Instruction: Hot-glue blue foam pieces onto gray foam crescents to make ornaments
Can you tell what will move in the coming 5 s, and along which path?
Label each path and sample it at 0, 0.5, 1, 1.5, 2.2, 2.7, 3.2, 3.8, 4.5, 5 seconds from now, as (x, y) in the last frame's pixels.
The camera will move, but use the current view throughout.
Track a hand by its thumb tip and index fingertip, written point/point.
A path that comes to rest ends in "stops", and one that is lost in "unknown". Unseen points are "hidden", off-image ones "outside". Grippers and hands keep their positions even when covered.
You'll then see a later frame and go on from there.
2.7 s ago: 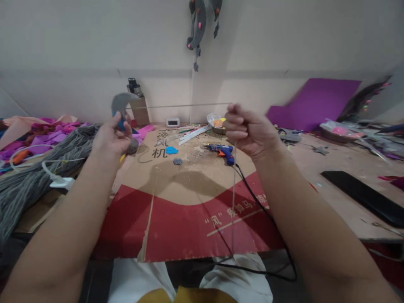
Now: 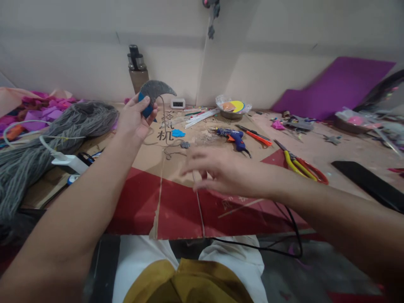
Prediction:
blue foam crescent wrapped in gray yarn: (152, 90) (155, 90) (146, 92) (152, 94) (155, 95) (137, 91) (143, 93) (140, 93) (111, 30) (129, 8)
long gray yarn strand: (180, 155) (185, 158) (172, 135) (173, 152) (174, 157) (173, 139) (166, 155) (153, 155) (171, 147) (179, 155)
left hand: (151, 98)/(146, 94) (153, 98)/(148, 89) (144, 100)/(141, 95) (150, 101)/(147, 96) (152, 103)/(149, 97) (138, 100)/(134, 95) (142, 99)/(136, 96) (138, 98)/(133, 94) (108, 45)/(99, 38) unknown
right hand: (195, 186)/(183, 182) (194, 194)/(198, 199) (151, 109)/(147, 103) (183, 230)/(168, 236) (167, 260)/(170, 254) (164, 24)/(160, 26) (170, 225)/(159, 228) (151, 155)/(154, 163) (179, 144)/(175, 140) (179, 150)/(178, 153)

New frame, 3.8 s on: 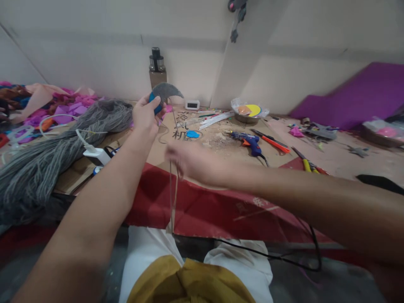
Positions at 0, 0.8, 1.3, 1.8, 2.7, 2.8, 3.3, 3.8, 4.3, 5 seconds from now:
blue foam crescent wrapped in gray yarn: (162, 92) (142, 32) (159, 11) outside (164, 83) stops
long gray yarn strand: (174, 151) (185, 146) (193, 154) (183, 139) (180, 145) (177, 145) (171, 147) (179, 147) (170, 149) (174, 150)
left hand: (159, 97)/(155, 93) (138, 46)/(131, 39) unknown
right hand: (172, 152)/(174, 159) (194, 143)/(189, 139) (194, 149)/(192, 152) (183, 124)/(181, 126) (182, 132)/(174, 130) (179, 135)/(164, 131) (166, 154)/(163, 154) (171, 181)/(159, 188) (172, 137)/(166, 137) (165, 183)/(164, 183)

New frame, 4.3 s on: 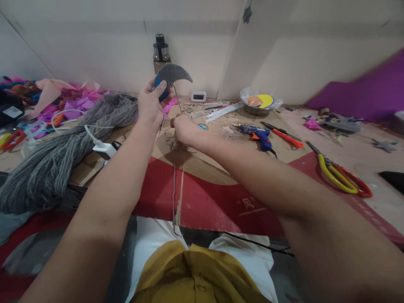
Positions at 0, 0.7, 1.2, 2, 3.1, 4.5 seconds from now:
blue foam crescent wrapped in gray yarn: (169, 74) (168, 73) (169, 76) (171, 76) (168, 96) (168, 75)
long gray yarn strand: (176, 143) (181, 145) (174, 165) (174, 162) (186, 154) hidden
right hand: (178, 130)/(172, 131) (172, 177)/(171, 177) (176, 153)/(159, 156) (174, 152)/(157, 152) (173, 202)/(173, 208) unknown

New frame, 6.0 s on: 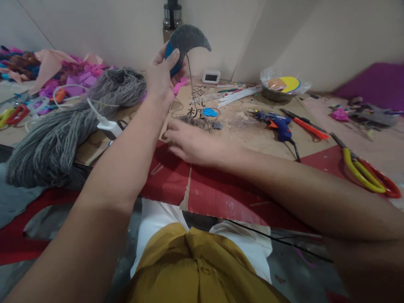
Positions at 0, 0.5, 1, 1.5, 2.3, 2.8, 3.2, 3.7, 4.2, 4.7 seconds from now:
blue foam crescent wrapped in gray yarn: (184, 40) (178, 34) (186, 28) (194, 9) outside (245, 86) (251, 91) (252, 100) (246, 100) (231, 102)
long gray yarn strand: (193, 123) (171, 114) (184, 117) (179, 122) (183, 119) (212, 122) stops
left hand: (177, 53)/(172, 43) (178, 42)/(170, 34) (186, 34)/(180, 26) (188, 23)/(182, 13) outside (247, 91)/(242, 86) (251, 87)/(244, 94) (246, 101)/(240, 102) (244, 100)/(237, 102) (229, 101)/(226, 103)
right hand: (172, 146)/(165, 143) (166, 119)/(163, 122) (155, 139)/(151, 142) (218, 106)/(217, 111) (205, 133)/(206, 138) (262, 76)/(251, 88) (262, 81)/(256, 91) (272, 73)/(248, 81) (250, 91)/(239, 100) (246, 98)/(240, 106)

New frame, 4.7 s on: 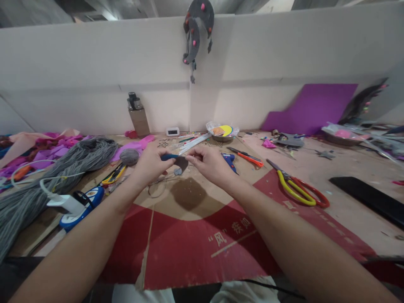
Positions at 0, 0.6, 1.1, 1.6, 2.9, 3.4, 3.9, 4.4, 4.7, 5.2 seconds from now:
blue foam crescent wrapped in gray yarn: (179, 160) (168, 149) (158, 140) (167, 141) (175, 148) stops
blue hot glue gun: (229, 159) (229, 159) (229, 159) (224, 153) (205, 148) (201, 152) (201, 152) (203, 151) (201, 154) (201, 154)
left hand: (177, 160)/(177, 160) (168, 149)/(169, 148) (156, 141)/(157, 138) (165, 143)/(165, 142) (172, 149)/(173, 153) (173, 150)/(174, 152) (173, 150)/(173, 150) (172, 148)/(172, 151) (174, 151)/(174, 154) (174, 151)/(174, 156)
right hand: (187, 157)/(187, 162) (191, 155)/(196, 166) (216, 143)/(219, 153) (222, 160)/(224, 160) (201, 163)/(199, 160) (199, 164)/(197, 159) stops

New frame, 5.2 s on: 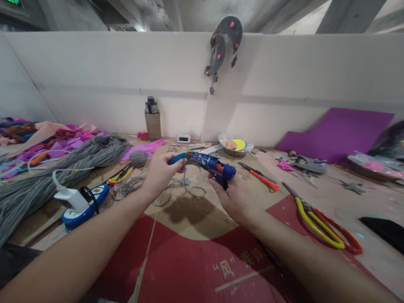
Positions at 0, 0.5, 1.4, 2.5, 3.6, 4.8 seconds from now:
blue foam crescent wrapped in gray yarn: (185, 157) (184, 157) (185, 157) (180, 151) (191, 160) (203, 173)
long gray yarn strand: (163, 194) (163, 194) (163, 194) (163, 194) hidden (149, 189)
blue hot glue gun: (214, 166) (214, 166) (215, 166) (215, 167) (232, 180) hidden
left hand: (187, 159)/(185, 164) (187, 159)/(185, 163) (187, 159)/(184, 163) (175, 157)/(178, 154) (189, 163)/(187, 161) (200, 172)/(196, 172)

